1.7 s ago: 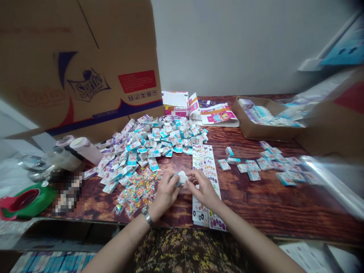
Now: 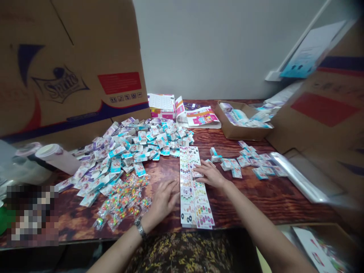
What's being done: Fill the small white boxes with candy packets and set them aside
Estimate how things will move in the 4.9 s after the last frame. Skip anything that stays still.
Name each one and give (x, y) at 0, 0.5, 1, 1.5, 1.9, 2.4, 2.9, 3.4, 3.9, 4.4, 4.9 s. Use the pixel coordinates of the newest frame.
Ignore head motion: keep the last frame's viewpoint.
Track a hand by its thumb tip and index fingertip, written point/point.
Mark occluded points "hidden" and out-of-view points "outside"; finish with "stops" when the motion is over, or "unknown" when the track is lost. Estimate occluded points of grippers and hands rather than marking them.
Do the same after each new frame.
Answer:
small white and teal box: (140, 170) (140, 170) (140, 170) (140, 170) (140, 170) (140, 170) (140, 170) (137, 162) (155, 170) (156, 181) (156, 190)
colorful sticker sheet: (199, 186) (183, 186) (175, 190) (174, 186) (157, 188) (162, 191) (156, 196) (157, 195) (163, 170) (164, 180) (166, 185)
clear packet of colorful candy: hidden hidden hidden hidden hidden (146, 197) (151, 199) (158, 194) (161, 172) (163, 182) (164, 186)
left hand: (178, 194)/(180, 182) (181, 192)/(184, 183) (175, 184)/(175, 189) (172, 188)/(174, 180) (153, 185)/(154, 182) (157, 217)/(161, 208) (158, 216)/(161, 206) (139, 171)/(146, 169) (150, 172)/(155, 169) (155, 183)/(161, 173) (155, 184)/(161, 180)
right hand: (197, 180)/(193, 171) (189, 176)/(181, 174) (183, 186)/(176, 186) (176, 183)/(174, 177) (158, 187)/(155, 187) (164, 192)/(163, 192) (161, 202)/(159, 201) (163, 193)/(161, 195) (165, 170)/(163, 173) (165, 179)/(165, 181) (164, 185)/(166, 179)

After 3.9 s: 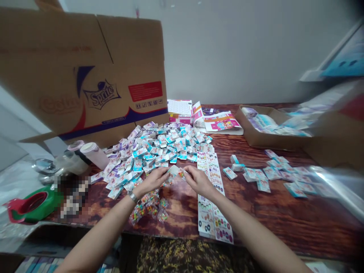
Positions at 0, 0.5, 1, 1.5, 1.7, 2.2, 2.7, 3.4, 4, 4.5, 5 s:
small white and teal box: (173, 171) (176, 182) (175, 191) (176, 193) (175, 194) (179, 192) (183, 193) (183, 191) (184, 189) stops
colorful sticker sheet: (183, 173) (183, 182) (185, 187) (187, 192) (188, 190) (190, 186) (191, 187) hidden hidden hidden hidden
clear packet of colorful candy: (181, 174) (182, 184) (183, 189) (183, 189) hidden hidden hidden hidden hidden hidden hidden
left hand: (169, 173)/(173, 171) (175, 184)/(181, 175) (175, 185)/(180, 182) (174, 187)/(177, 186) (174, 186)/(177, 186) (181, 192)/(185, 183) (183, 189)/(187, 184) (180, 197)/(186, 183) (179, 195)/(183, 182) (178, 194)/(186, 183) (182, 197)/(190, 189)
right hand: (185, 173)/(182, 175) (184, 182)/(184, 184) (184, 188)/(185, 182) (190, 189)/(183, 191) (186, 193)/(184, 192) (188, 188)/(187, 181) (189, 192)/(187, 183) (187, 188)/(191, 182) (189, 187)/(186, 185) (186, 191)/(187, 186) (186, 193)/(186, 183)

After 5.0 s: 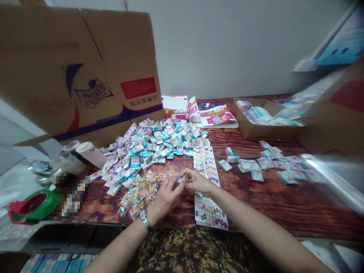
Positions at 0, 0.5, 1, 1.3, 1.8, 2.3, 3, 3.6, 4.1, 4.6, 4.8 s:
small white and teal box: (180, 180) (181, 178) (179, 182) (178, 180) (184, 182) (235, 161) (236, 164) stops
colorful sticker sheet: hidden hidden hidden hidden hidden (215, 193) (215, 193) (207, 180) (199, 182) (193, 175) (186, 178)
left hand: (178, 190)/(186, 181) (178, 187)/(181, 177) (176, 188)/(178, 175) (177, 188)/(176, 173) (183, 190)/(182, 172) (187, 193)/(187, 178) (195, 184)/(194, 178) (203, 190)/(197, 171) (196, 181)/(195, 180) (186, 182)/(182, 169) (182, 181)/(184, 182)
right hand: (182, 185)/(182, 176) (184, 181)/(183, 174) (182, 181)/(178, 179) (181, 181)/(178, 179) (189, 184)/(183, 176) (232, 162)/(230, 157) (221, 166)/(219, 156) (209, 172)/(204, 172) (200, 170)/(194, 164) (199, 175)/(192, 172) (200, 177)/(191, 174)

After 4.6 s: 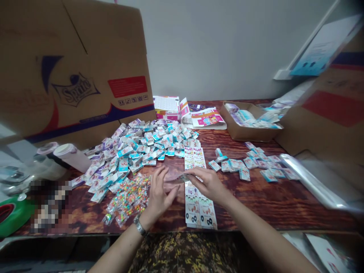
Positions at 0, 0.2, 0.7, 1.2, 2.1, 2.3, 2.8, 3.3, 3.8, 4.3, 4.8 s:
small white and teal box: hidden hidden hidden hidden hidden hidden hidden hidden (145, 155) (160, 167) (165, 173)
colorful sticker sheet: (183, 177) (176, 180) (177, 191) (177, 186) (162, 175) (159, 176) (161, 180) (161, 181) (165, 174) (169, 164) (169, 170)
clear packet of colorful candy: hidden hidden hidden (154, 180) (152, 178) (154, 179) (155, 179) (156, 181) (163, 176) (165, 165) (168, 172)
left hand: (176, 185)/(172, 171) (172, 184)/(174, 185) (172, 183)/(176, 184) (175, 188)/(177, 185) (160, 190)/(160, 182) (164, 192)/(163, 182) (162, 191)/(161, 183) (160, 187)/(161, 184) (150, 158)/(151, 156) (162, 172)/(159, 163) (162, 176)/(165, 167)
right hand: (189, 178)/(182, 175) (190, 180)/(181, 177) (181, 187)/(175, 186) (178, 184)/(174, 177) (164, 173)/(162, 174) (163, 176)/(160, 177) (167, 180)/(163, 183) (166, 184)/(163, 185) (169, 174)/(166, 175) (168, 165)/(167, 164) (169, 174)/(170, 175)

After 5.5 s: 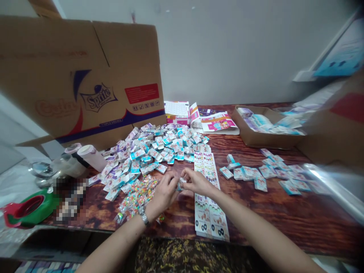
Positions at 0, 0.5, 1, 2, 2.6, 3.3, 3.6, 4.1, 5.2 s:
small white and teal box: (180, 184) (180, 184) (182, 183) (183, 183) (180, 184) (239, 175) stops
colorful sticker sheet: hidden hidden hidden hidden hidden (214, 194) (214, 194) (193, 192) (178, 191)
left hand: (178, 189)/(182, 176) (176, 189)/(182, 177) (178, 190)/(183, 177) (179, 191)/(183, 179) (178, 191)/(178, 174) (197, 203)/(200, 189) (198, 202)/(199, 188) (190, 184)/(191, 187) (167, 194)/(169, 188)
right hand: (182, 184)/(181, 178) (184, 184)/(182, 177) (185, 183)/(179, 172) (185, 183)/(182, 176) (185, 189)/(177, 182) (218, 189)/(214, 169) (214, 187)/(209, 180) (205, 188)/(194, 185) (178, 192)/(178, 194)

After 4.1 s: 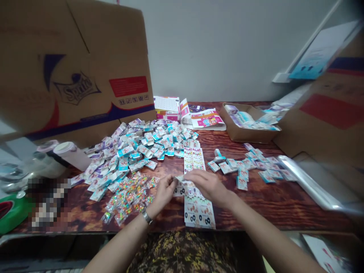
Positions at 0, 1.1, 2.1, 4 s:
small white and teal box: hidden (136, 165) (136, 165) (163, 185)
colorful sticker sheet: (182, 186) (168, 186) (159, 180) (172, 182)
clear packet of colorful candy: (154, 182) (149, 182) (154, 183) (169, 183)
left hand: (179, 179)/(180, 181) (157, 190)/(158, 184) (161, 194)/(160, 185) (166, 175)/(165, 179)
right hand: (194, 182)/(183, 180) (167, 187)/(168, 189) (164, 182)/(160, 183) (169, 183)/(170, 176)

